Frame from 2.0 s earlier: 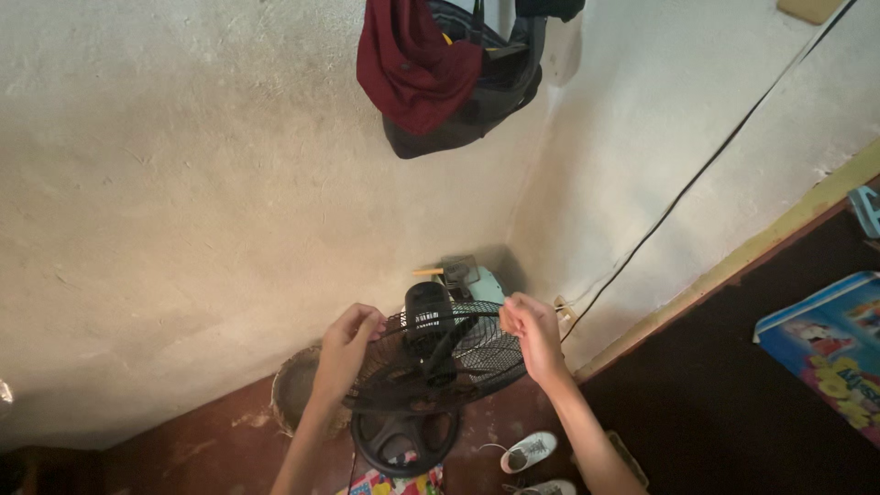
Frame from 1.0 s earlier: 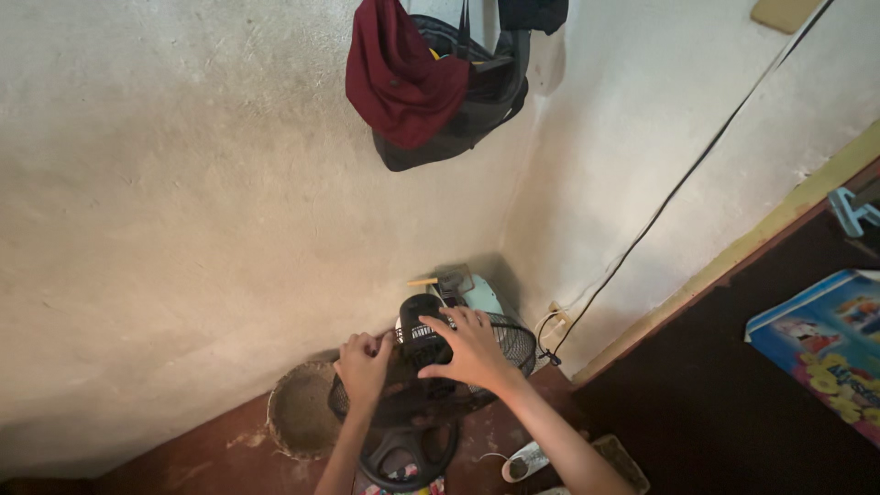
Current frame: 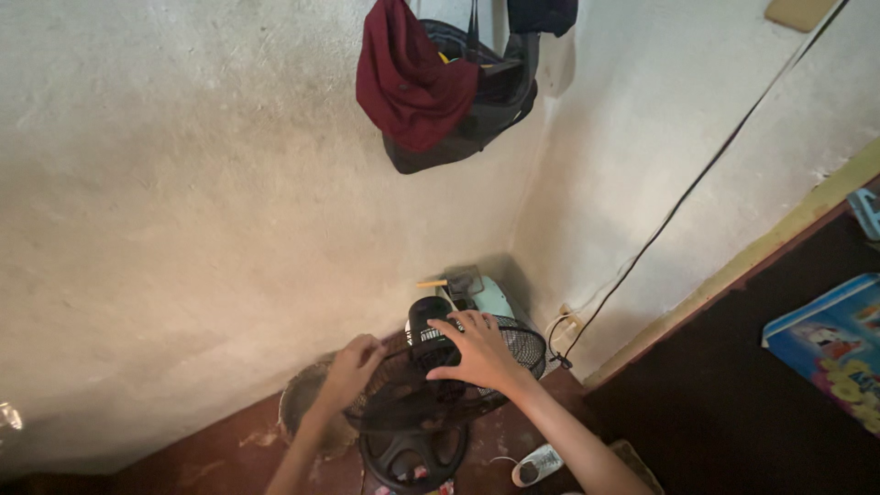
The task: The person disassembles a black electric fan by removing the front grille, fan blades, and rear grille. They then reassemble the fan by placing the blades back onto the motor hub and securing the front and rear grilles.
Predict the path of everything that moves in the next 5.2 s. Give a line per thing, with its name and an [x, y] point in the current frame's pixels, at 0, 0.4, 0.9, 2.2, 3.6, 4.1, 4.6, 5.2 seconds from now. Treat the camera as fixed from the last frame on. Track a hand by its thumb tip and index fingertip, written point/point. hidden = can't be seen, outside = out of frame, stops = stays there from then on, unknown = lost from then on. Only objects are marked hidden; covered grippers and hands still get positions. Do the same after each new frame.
black stand fan with rear grille: [433, 353] [435, 353] [434, 354] [447, 354] [419, 341] [426, 347] [422, 347] [430, 348]
left hand: [382, 350]/[377, 350] [394, 343]/[387, 352] [396, 349]/[382, 360] [378, 350]/[360, 369] [351, 360]/[349, 357] [345, 362]/[346, 357] [328, 361]/[324, 353] [311, 356]/[327, 361]
right hand: [429, 376]/[432, 321] [431, 380]/[434, 323] [436, 385]/[433, 328] [407, 397]/[427, 332] [353, 363]/[372, 355] [386, 318]/[393, 313] [508, 348]/[508, 341] [496, 358]/[512, 353]

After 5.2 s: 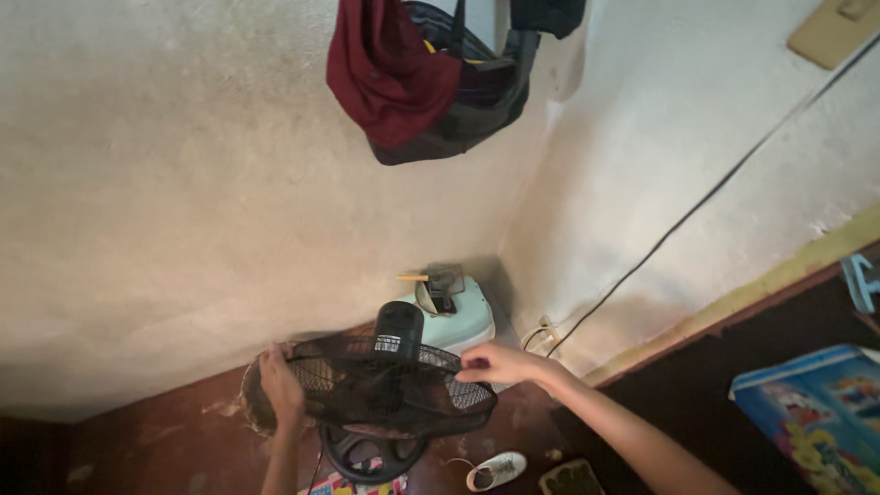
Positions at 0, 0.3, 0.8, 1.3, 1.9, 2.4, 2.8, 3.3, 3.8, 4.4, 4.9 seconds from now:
black wire front fan grille: [385, 406] [384, 415] [384, 413] [394, 401] [392, 405] [395, 405] [391, 417] [392, 423] [382, 424] [392, 413] [384, 412]
black three-blade fan propeller: hidden hidden hidden [393, 383] [395, 392] [400, 391] [399, 399] [397, 405] [389, 407] [393, 396] [376, 394]
left hand: [270, 348]/[288, 353] [267, 351]/[289, 355] [262, 351]/[286, 355] [269, 358]/[288, 360] [278, 360]/[291, 362] [266, 354]/[293, 363] [272, 357]/[286, 354] [255, 354]/[284, 358] [250, 352]/[278, 360] [381, 345]/[376, 325] [322, 318]/[322, 322]
right hand: [460, 381]/[477, 376] [458, 389]/[475, 387] [458, 389]/[477, 389] [510, 353]/[498, 350] [491, 407]/[485, 391] [499, 414]/[494, 407] [518, 441]/[519, 444] [514, 442]/[505, 434] [507, 454]/[495, 448] [504, 462]/[496, 456] [497, 469]/[488, 464]

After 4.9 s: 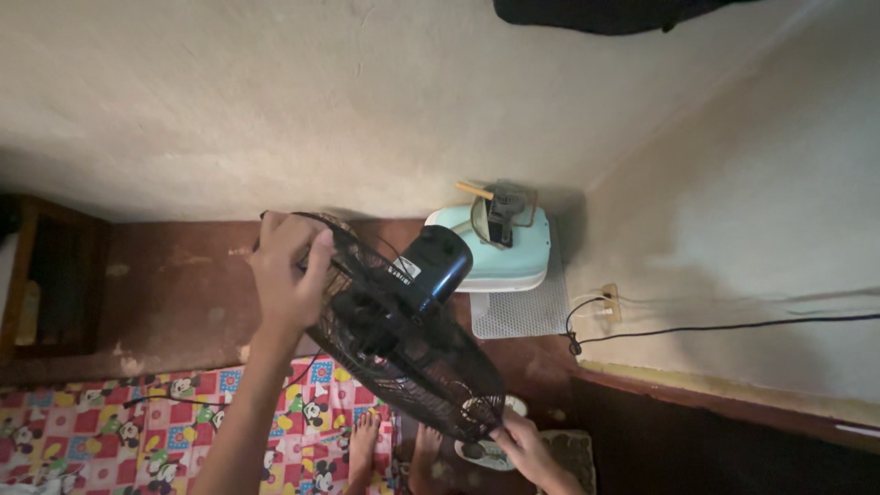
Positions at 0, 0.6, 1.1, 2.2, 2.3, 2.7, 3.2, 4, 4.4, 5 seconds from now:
black wire front fan grille: [385, 351] [387, 347] [391, 341] [376, 334] [372, 340] [370, 343] [359, 322] [369, 323] stops
black stand fan with rear grille: [413, 294] [414, 294] [421, 282] [423, 284] [417, 286] [413, 284] [405, 275] stops
black three-blade fan propeller: [382, 327] [386, 326] [385, 314] [398, 322] [396, 324] [392, 326] [388, 314] [400, 318] stops
left hand: [328, 236]/[328, 239] [315, 227]/[318, 241] [321, 211]/[321, 218] [287, 295]/[300, 288] [289, 304]/[304, 295] [289, 306]/[300, 325] [288, 325]/[294, 329] [291, 337]/[290, 345] stops
right hand: [491, 431]/[483, 420] [492, 426]/[481, 416] [502, 424]/[493, 419] [418, 332]/[439, 272] [413, 315]/[436, 263] [264, 314]/[278, 249] [290, 303]/[304, 246] [356, 293]/[359, 228] [361, 293]/[357, 232] [344, 296]/[347, 237]

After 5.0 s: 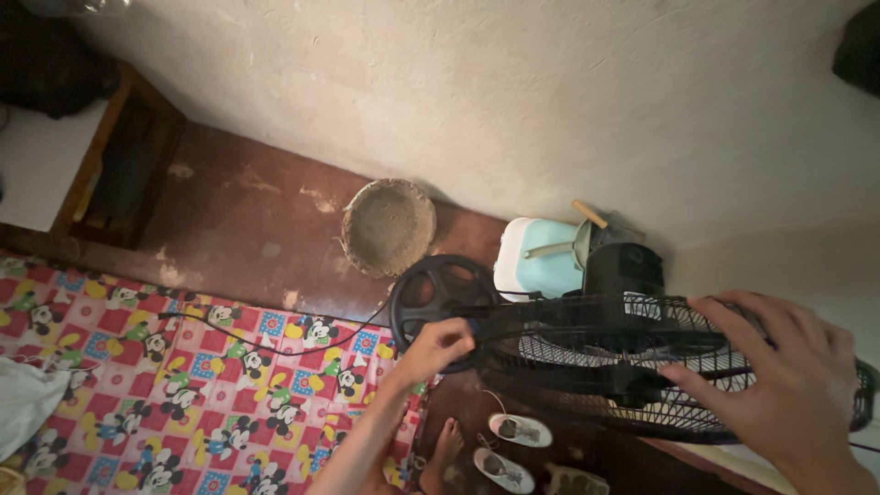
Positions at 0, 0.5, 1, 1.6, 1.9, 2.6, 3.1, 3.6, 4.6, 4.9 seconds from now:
black wire front fan grille: [646, 388] [647, 389] [646, 389] [635, 390] [635, 390] [642, 405] [605, 406] [611, 408] [592, 405] [572, 402]
black stand fan with rear grille: [619, 316] [621, 320] [621, 321] [616, 323] [615, 324] [619, 329] [600, 322] stops
black three-blade fan propeller: [630, 375] [631, 379] [628, 380] [619, 378] [614, 380] [618, 389] [588, 372] stops
left hand: [475, 345]/[467, 347] [475, 344]/[468, 346] [464, 331]/[459, 352] [471, 349]/[464, 382] [469, 352]/[465, 377] [464, 363]/[459, 376] [491, 326]/[474, 281] [489, 307]/[479, 284] [458, 307]/[453, 284] [447, 301]/[441, 284]
right hand: [669, 366]/[701, 308] [671, 370]/[705, 310] [656, 373]/[694, 314] [643, 381]/[677, 324] [642, 381]/[680, 323] [638, 386]/[684, 327] [798, 478]/[812, 457] outside/[777, 480] outside/[731, 492] [703, 487]/[705, 486]

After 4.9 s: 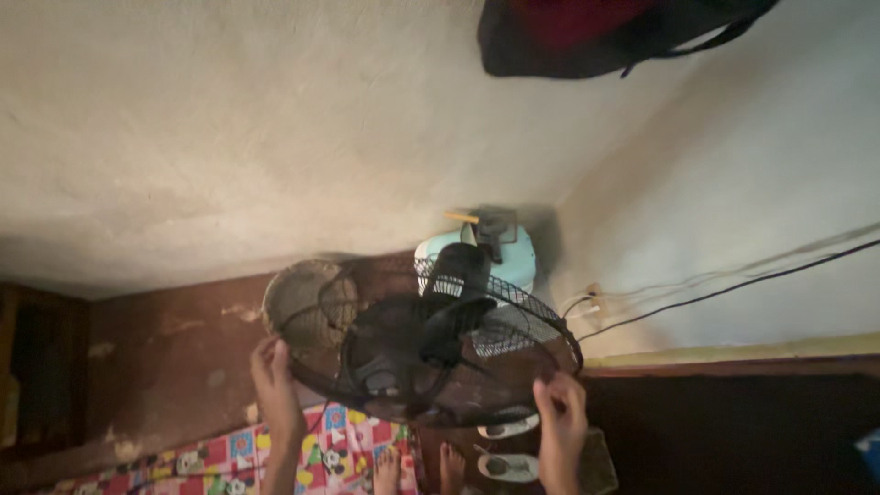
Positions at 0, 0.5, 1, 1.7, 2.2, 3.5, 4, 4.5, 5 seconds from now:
black wire front fan grille: [415, 378] outside outside outside outside outside [217, 418] [222, 452] outside
left hand: [278, 350]/[279, 338] [234, 385]/[260, 376] [246, 442]/[225, 398] [144, 450]/[178, 462] outside outside [261, 390]/[260, 388] [285, 365]/[282, 363] [379, 342]/[373, 329]
right hand: [540, 391]/[549, 389] [553, 444]/[554, 443] [516, 468]/[505, 461] [522, 471]/[511, 451] [512, 468]/[499, 438] [407, 414]/[395, 391] unknown

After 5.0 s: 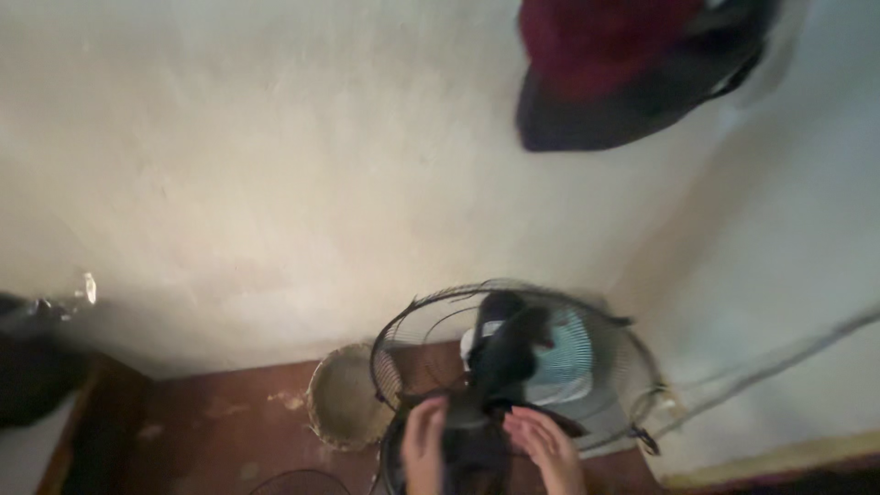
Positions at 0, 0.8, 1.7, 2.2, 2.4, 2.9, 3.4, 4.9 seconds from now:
black three-blade fan propeller: [481, 401] [494, 415] [493, 403] [494, 406] [500, 418] [494, 416] [493, 416] [461, 412]
left hand: [439, 406]/[433, 394] [502, 429]/[483, 430] [489, 416]/[478, 421] [483, 415]/[478, 427] [474, 418]/[477, 431] [500, 431]/[480, 435] [493, 432]/[491, 442] [471, 422]/[450, 421]
right hand: [530, 419]/[518, 409] [514, 436]/[515, 417] [513, 432]/[515, 414] [511, 442]/[514, 429] [514, 448]/[519, 433] [516, 443]/[513, 419] [510, 453]/[509, 432] [493, 447]/[494, 427]

